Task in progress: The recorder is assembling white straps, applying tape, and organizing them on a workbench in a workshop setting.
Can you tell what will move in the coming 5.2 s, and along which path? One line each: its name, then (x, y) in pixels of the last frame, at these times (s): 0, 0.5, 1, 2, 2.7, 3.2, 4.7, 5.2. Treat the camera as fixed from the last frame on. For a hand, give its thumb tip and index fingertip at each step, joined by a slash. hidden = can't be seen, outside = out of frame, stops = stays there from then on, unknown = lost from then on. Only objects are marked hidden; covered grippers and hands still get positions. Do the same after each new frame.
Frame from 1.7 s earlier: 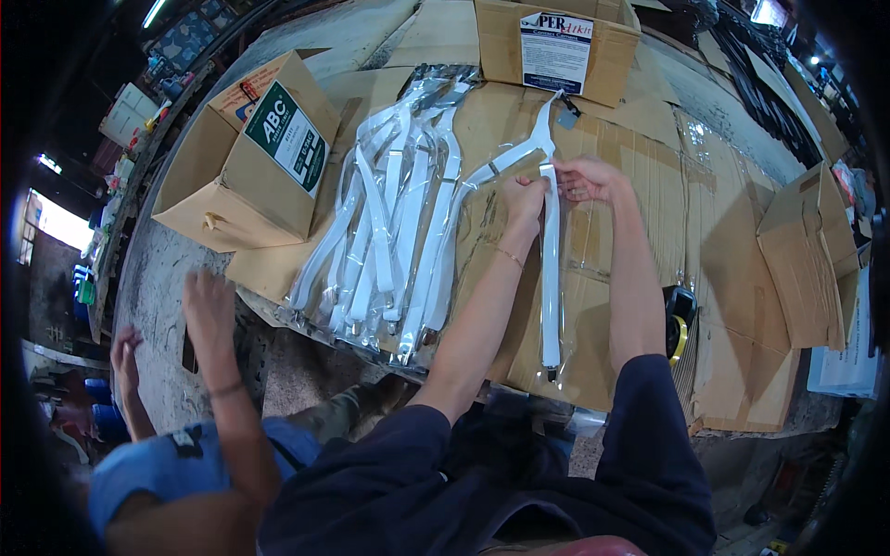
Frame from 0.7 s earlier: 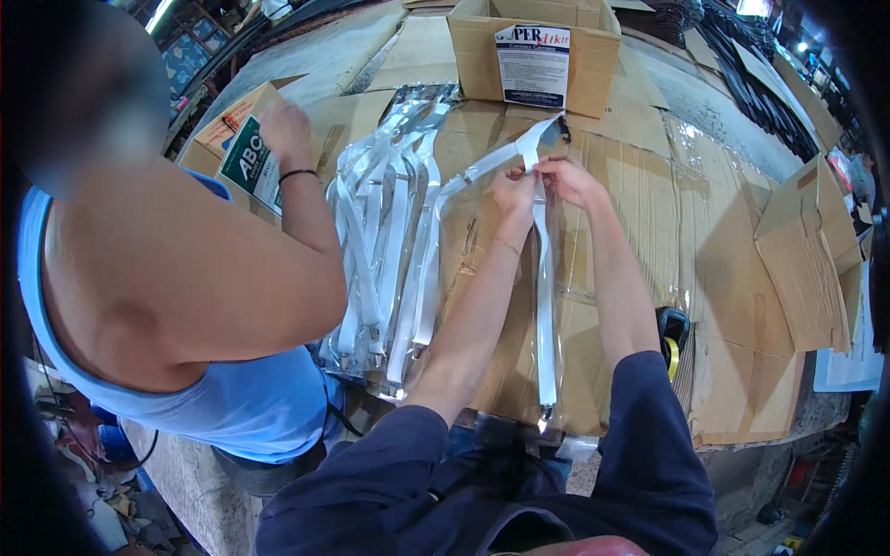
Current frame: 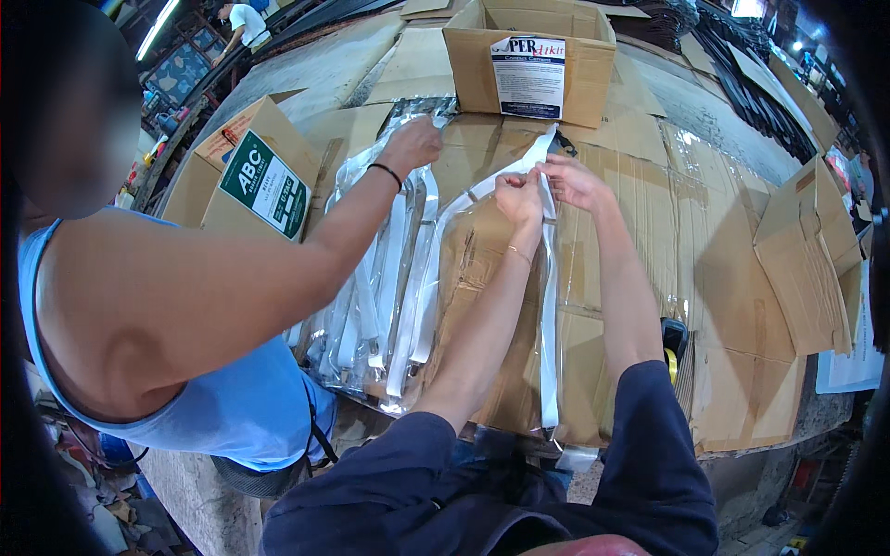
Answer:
white Y-shaped suspenders in clear plastic sleeve: (537, 158) (548, 171) (559, 126) (732, 127) (749, 223) (751, 246) (596, 289) (564, 352)
left hand: (533, 168)/(518, 183) (518, 177)/(509, 164) (560, 130)/(553, 144) (718, 83)/(691, 79) (752, 225)/(700, 212) (732, 278)/(674, 196) (629, 282)/(554, 74) (606, 283)/(523, 67)
right hand: (538, 167)/(535, 163) (552, 179)/(544, 161) (568, 149)/(559, 115) (720, 351)/(726, 244) (792, 281)/(774, 204) (773, 297)/(764, 176) (683, 316)/(705, 280) (614, 398)/(658, 390)

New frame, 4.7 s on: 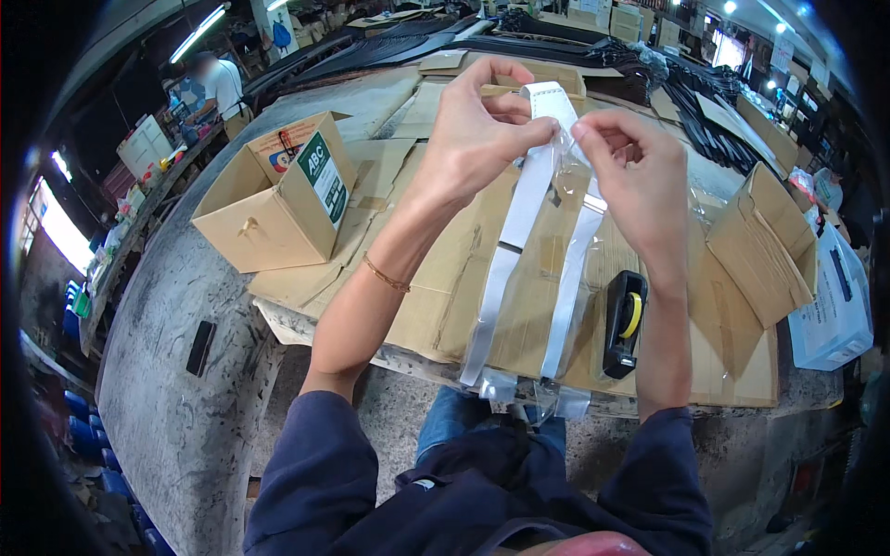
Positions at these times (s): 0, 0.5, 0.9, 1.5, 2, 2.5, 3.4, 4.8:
white Y-shaped suspenders in clear plastic sleeve: (548, 139) (540, 148) (548, 119) (506, 115) (502, 155) (491, 163) (473, 164) (516, 231)
left hand: (555, 129)/(531, 85) (545, 119)/(523, 82) (542, 105)/(524, 50) (493, 88)/(474, 34) (492, 138)/(531, 109) (473, 145)/(498, 132) (458, 157)/(497, 117) (510, 227)/(516, 219)
right hand: (576, 137)/(583, 131) (561, 161)/(563, 130) (553, 161)/(551, 126) (521, 115)/(528, 65) (518, 145)/(522, 72) (548, 177)/(527, 128) (508, 156)/(493, 135) (523, 231)/(525, 201)

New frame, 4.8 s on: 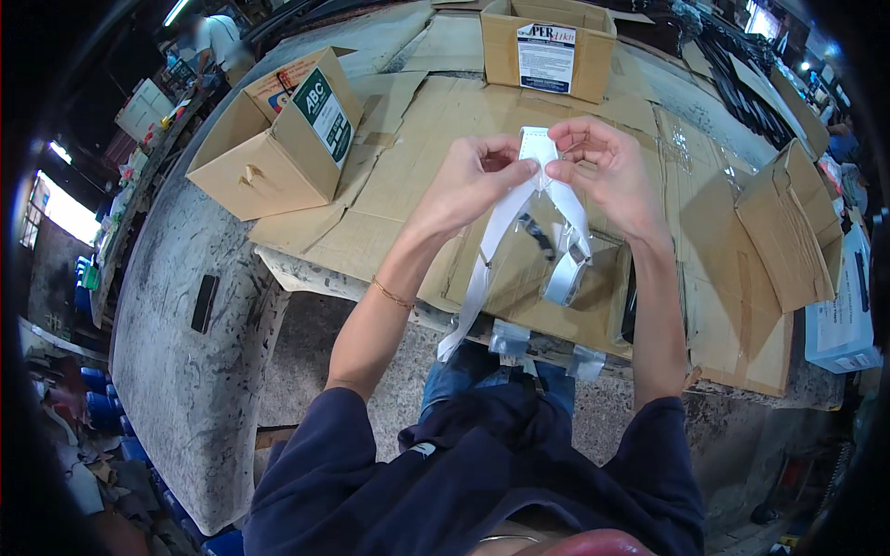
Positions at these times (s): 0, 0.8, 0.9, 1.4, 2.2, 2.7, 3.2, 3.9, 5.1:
white Y-shaped suspenders in clear plastic sleeve: (540, 172) (537, 167) (536, 169) (558, 150) (544, 150) (482, 138) (469, 82) (395, 291) (397, 293)
left hand: (532, 168)/(539, 159) (542, 150)/(539, 133) (540, 151)/(538, 139) (549, 155)/(550, 133) (531, 142)/(567, 104) (455, 121)/(449, 101) outside (385, 300)/(392, 306) (408, 309)/(417, 315)
right hand: (547, 173)/(551, 139) (553, 144)/(547, 119) (550, 144)/(547, 121) (582, 128)/(579, 107) (561, 148)/(554, 58) (522, 125)/(522, 73) (650, 320)/(647, 320) (646, 346)/(656, 333) (409, 302)/(405, 292)

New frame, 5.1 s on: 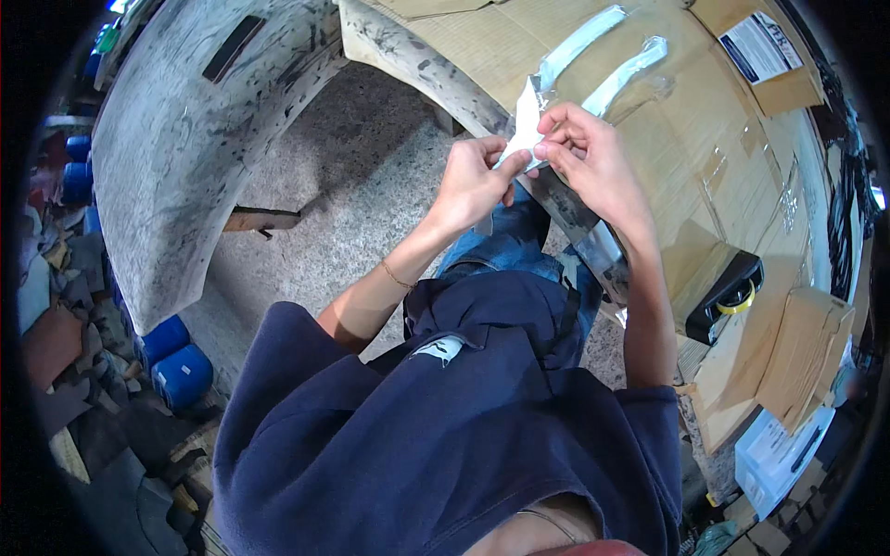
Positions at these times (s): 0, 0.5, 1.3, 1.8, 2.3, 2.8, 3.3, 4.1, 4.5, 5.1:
white Y-shaped suspenders in clear plastic sleeve: (527, 128) (526, 120) (554, 73) outside (773, 34) hidden hidden hidden hidden hidden
left hand: (527, 153)/(527, 163) (531, 156)/(525, 171) (541, 106)/(530, 102) outside unknown
right hand: (543, 149)/(543, 133) (541, 146)/(535, 140) (567, 68)/(560, 7) outside unknown

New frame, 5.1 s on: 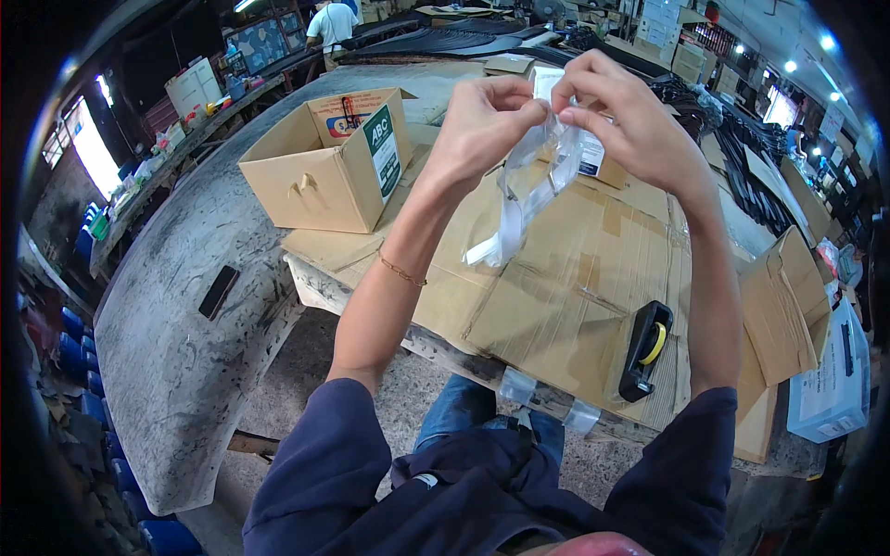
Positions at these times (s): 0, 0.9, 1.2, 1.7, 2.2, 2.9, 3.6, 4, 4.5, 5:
white Y-shaped suspenders in clear plastic sleeve: (555, 139) (602, 131) (604, 139) (610, 128) (604, 132) (586, 130) (601, 131) (606, 131) (597, 148) (588, 160)
left hand: (548, 110)/(548, 107) (599, 87)/(595, 88) (612, 109)/(610, 97) (608, 112)/(604, 96) (609, 104)/(597, 94) (597, 85)/(597, 76) (578, 40)/(563, 6) (574, 121)/(594, 85) (559, 133)/(574, 110) (563, 151)/(587, 118)
right hand: (572, 112)/(569, 103) (607, 103)/(606, 28) (605, 110)/(598, 41) (638, 110)/(645, 82) (633, 109)/(632, 94) (612, 121)/(612, 92) (615, 113)/(632, 59) (606, 136)/(598, 66) (608, 137)/(618, 106) (589, 157)/(598, 86)

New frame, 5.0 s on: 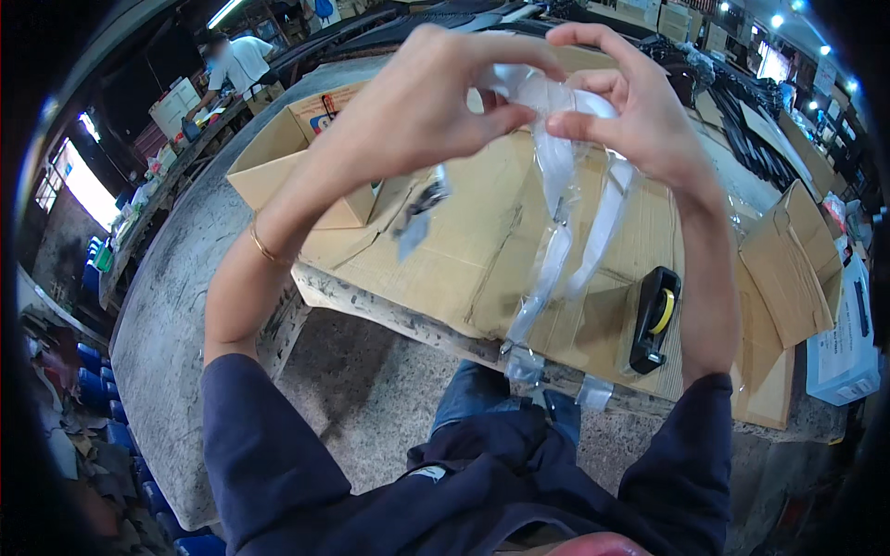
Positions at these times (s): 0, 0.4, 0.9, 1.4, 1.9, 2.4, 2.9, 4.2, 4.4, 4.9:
white Y-shaped suspenders in clear plastic sleeve: (553, 122) (546, 147) (547, 145) (525, 121) (546, 129) (504, 149) (474, 315) (478, 323) stops
left hand: (524, 117)/(545, 78) (521, 129)/(544, 111) (524, 139)/(526, 113) (486, 107)/(486, 109) (525, 46)/(517, 45) (463, 182)/(458, 194) (472, 332)/(473, 338) (477, 339)/(480, 344) stops
right hand: (554, 119)/(555, 44) (541, 141)/(515, 47) (536, 153)/(505, 77) (588, 176)/(540, 138) (506, 209)/(474, 195) (602, 78)/(541, 86) (512, 304)/(505, 304) (661, 348)/(656, 353) (668, 352)/(663, 351) (653, 379)/(660, 361)

